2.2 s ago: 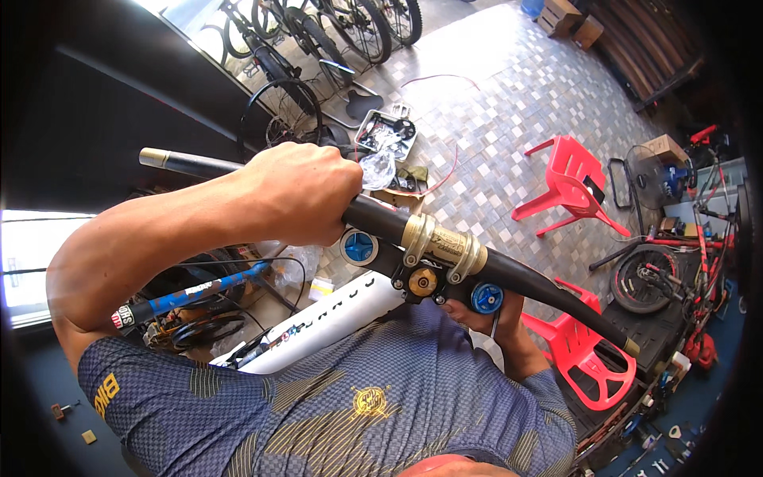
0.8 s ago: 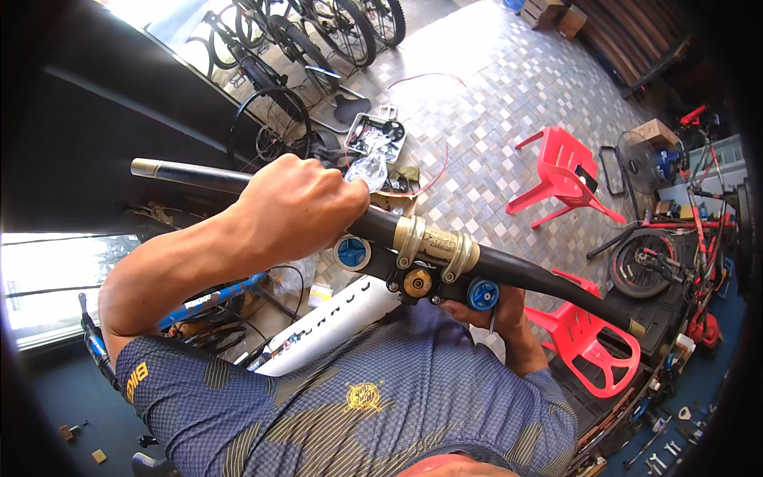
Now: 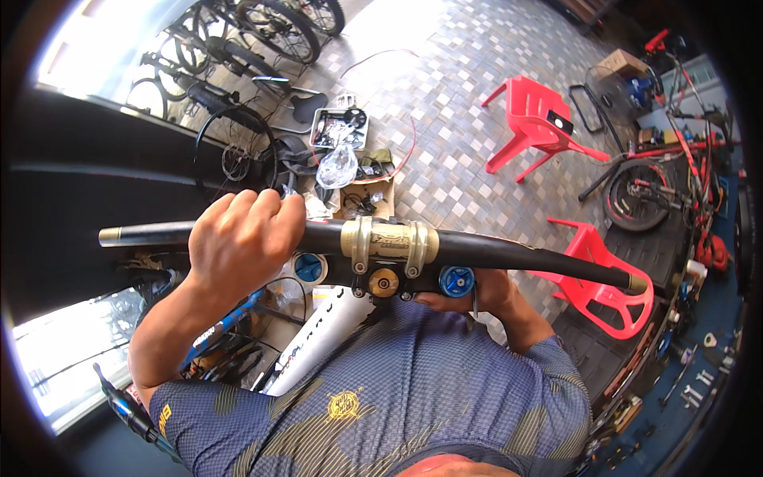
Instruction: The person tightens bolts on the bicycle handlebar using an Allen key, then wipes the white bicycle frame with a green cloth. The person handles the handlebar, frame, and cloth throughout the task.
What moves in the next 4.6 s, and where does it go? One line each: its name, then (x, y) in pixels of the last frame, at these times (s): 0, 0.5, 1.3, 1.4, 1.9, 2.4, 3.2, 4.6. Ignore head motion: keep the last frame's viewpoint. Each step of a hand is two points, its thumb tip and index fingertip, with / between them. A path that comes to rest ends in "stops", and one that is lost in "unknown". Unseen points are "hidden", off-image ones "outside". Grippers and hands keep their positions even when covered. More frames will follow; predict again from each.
black handlebar with gold stem: (389, 241) (383, 240) (399, 240) (399, 240) (394, 239) (394, 237) (405, 233) (408, 264)
thin L-shaped Allen key: (476, 299) (472, 306) (480, 305) (480, 306) (475, 303) (475, 303) (472, 317) (454, 461)
left hand: (284, 210)/(276, 227) (296, 200)/(275, 221) (295, 204)/(284, 221) (296, 204)/(283, 221) (288, 203)/(281, 223) (288, 203)/(288, 208) (314, 183)/(313, 176) (597, 332)/(599, 305)
right hand: (421, 303)/(423, 247) (416, 306)/(423, 249) (425, 302)/(441, 241) (426, 303)/(442, 242) (421, 301)/(433, 247) (419, 299)/(433, 246) (420, 313)/(434, 256) (441, 454)/(448, 444)

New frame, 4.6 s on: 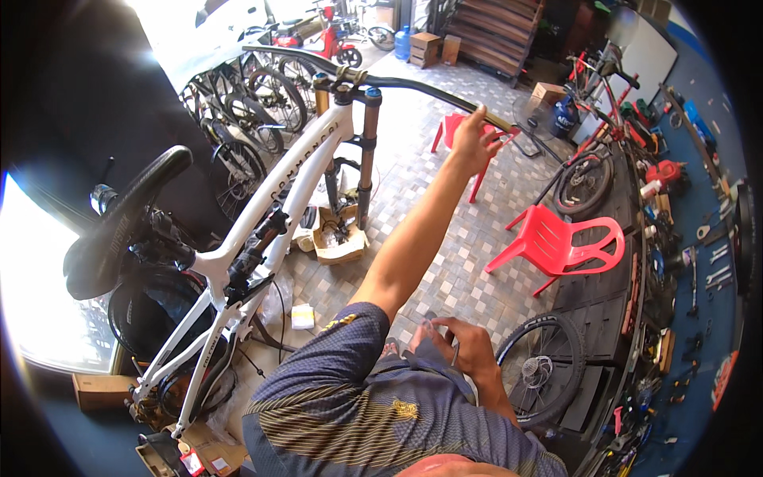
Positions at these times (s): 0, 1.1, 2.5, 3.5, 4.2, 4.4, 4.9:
black handlebar with gold stem: (352, 79) (517, 143) (383, 63) (554, 157) (492, 273) hidden hidden
thin L-shaped Allen key: (455, 354) (554, 373) (564, 261) (539, 395) (510, 463) outside hidden
left hand: (479, 106)/(484, 114) (316, 162)/(332, 154) (456, 55)/(449, 61) (364, 160)/(381, 170) (466, 322)/(470, 326) (514, 444)/(512, 443) outside
right hand: (432, 334)/(437, 323) (542, 364)/(543, 354) (548, 249)/(549, 242) (529, 386)/(529, 377) (516, 452)/(522, 445) outside outside

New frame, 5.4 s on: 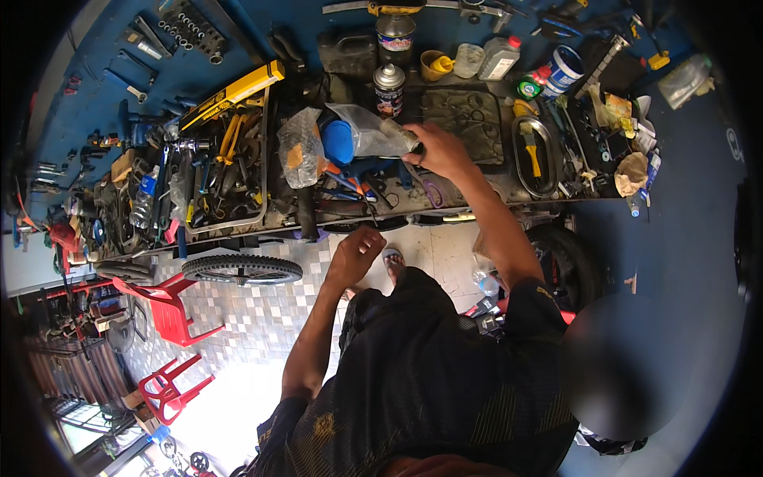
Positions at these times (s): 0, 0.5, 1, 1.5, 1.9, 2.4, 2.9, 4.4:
thin L-shaped Allen key: hidden hidden hidden (445, 145) (406, 138) (425, 120) (457, 176) (393, 192)
clear plastic parts bag: (376, 131) (385, 113) (376, 123) (344, 108) (347, 115) (362, 122) stops
small silver bolt: hidden hidden hidden hidden hidden (390, 156) (415, 166) hidden
left hand: (381, 242)/(378, 237) (380, 238)/(375, 234) (426, 171)/(429, 162) (374, 146)/(387, 134) (381, 161)/(387, 140) (383, 163)/(382, 150) (411, 184)/(398, 158) (311, 222)/(324, 215)
right hand: (406, 152)/(409, 131) (423, 137)/(421, 131) (424, 148)/(422, 141) (440, 144)/(443, 133) (412, 128)/(415, 120) (420, 126)/(425, 119) (424, 171)/(425, 151) (458, 105)/(422, 121)

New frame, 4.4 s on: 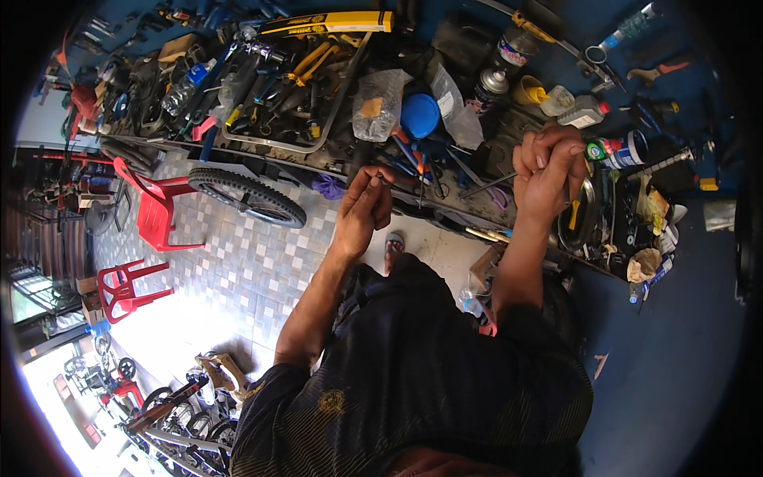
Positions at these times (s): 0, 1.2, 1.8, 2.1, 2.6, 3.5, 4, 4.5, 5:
thin L-shaped Allen key: (489, 186) (539, 288) hidden hidden hidden hidden hidden hidden hidden
blue T-handle hex key: hidden hidden hidden hidden (416, 136) (139, 321) (111, 350) (113, 394) (125, 414)
small silver bolt: hidden hidden hidden hidden hidden (151, 339) (119, 360) (120, 404) (129, 421)
left hand: (375, 177)/(390, 176) (401, 162)/(415, 163) (357, 187)/(369, 186) (340, 199)/(351, 198) (275, 216)/(284, 210) (149, 343)/(154, 337) (119, 361)/(124, 356) (122, 406)/(124, 401) (136, 411)/(136, 407)
right hand: (581, 145)/(541, 139) (577, 290)/(511, 242) (480, 149)/(481, 135) (463, 157)/(468, 143) (418, 152)/(412, 129) (130, 321)/(128, 318) (116, 358)/(116, 358) (118, 402)/(117, 403) (128, 419)/(127, 420)

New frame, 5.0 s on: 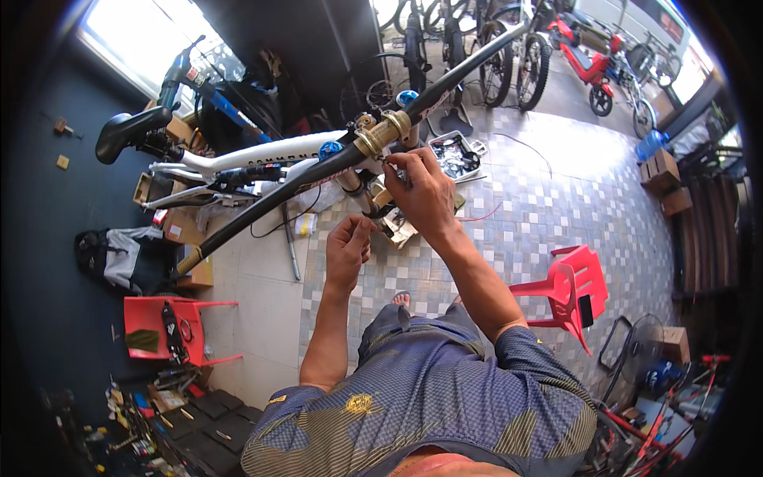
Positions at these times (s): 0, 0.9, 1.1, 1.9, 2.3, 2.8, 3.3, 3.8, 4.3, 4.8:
blue T-handle hex key: (405, 179) (484, 208) (452, 199) (438, 150) (452, 155) (497, 217) (482, 193) (472, 194) (466, 188) (471, 198)
small silver bolt: (385, 162) hidden hidden (405, 141) (413, 142) hidden hidden hidden hidden hidden
left hand: (364, 217)/(371, 228) (375, 177)/(415, 166) (373, 171)/(409, 161) (358, 196)/(388, 194) (399, 194)/(424, 197) (431, 175)/(449, 166) (416, 152)/(431, 147) (413, 146)/(428, 147) (414, 152)/(431, 146) (427, 157)/(432, 157)
right hand: (388, 169)/(394, 160) (420, 216)/(418, 204) (425, 189)/(429, 180) (410, 143)/(419, 139) (427, 143)/(432, 138) (527, 188)/(516, 160) (466, 221)/(481, 160) (487, 218)/(492, 170) (474, 204)/(479, 164) (504, 203)/(508, 192)

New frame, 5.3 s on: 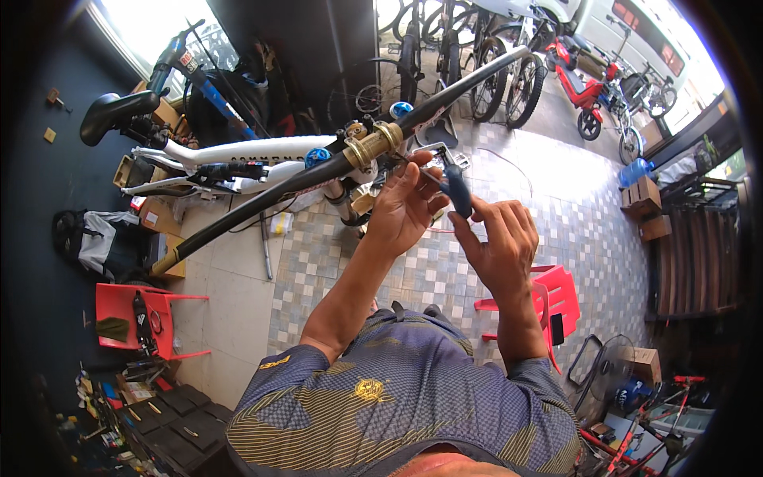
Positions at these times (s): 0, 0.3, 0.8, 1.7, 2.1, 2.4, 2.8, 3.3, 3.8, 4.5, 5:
black handlebar with gold stem: (373, 144) (373, 144) (373, 144) (373, 144) (373, 144) (373, 144) (373, 144) (373, 144) (373, 144) (372, 144) (384, 131)
blue T-handle hex key: (455, 191) (451, 211) (449, 203) (452, 212) (468, 192) (474, 208) (436, 219) (434, 229) (430, 236) (440, 214) (483, 174)
left hand: (409, 169)/(425, 157) (411, 174)/(419, 170) (415, 160)/(424, 160) (418, 161)/(428, 167) (414, 161)/(427, 163) (402, 173)/(425, 177) (378, 182)/(401, 184) (379, 185)/(394, 177) (378, 192)/(388, 182) (306, 189)/(295, 171) (381, 206)/(355, 192)
right hand: (458, 215)/(470, 210) (450, 235)/(473, 243) (450, 225)/(463, 184) (456, 216)/(456, 188) (458, 183)/(470, 171) (453, 220)/(471, 184) (422, 235)/(431, 196) (405, 238)/(440, 178) (440, 253)/(422, 237) (440, 234)/(417, 218) (484, 188)/(471, 162)

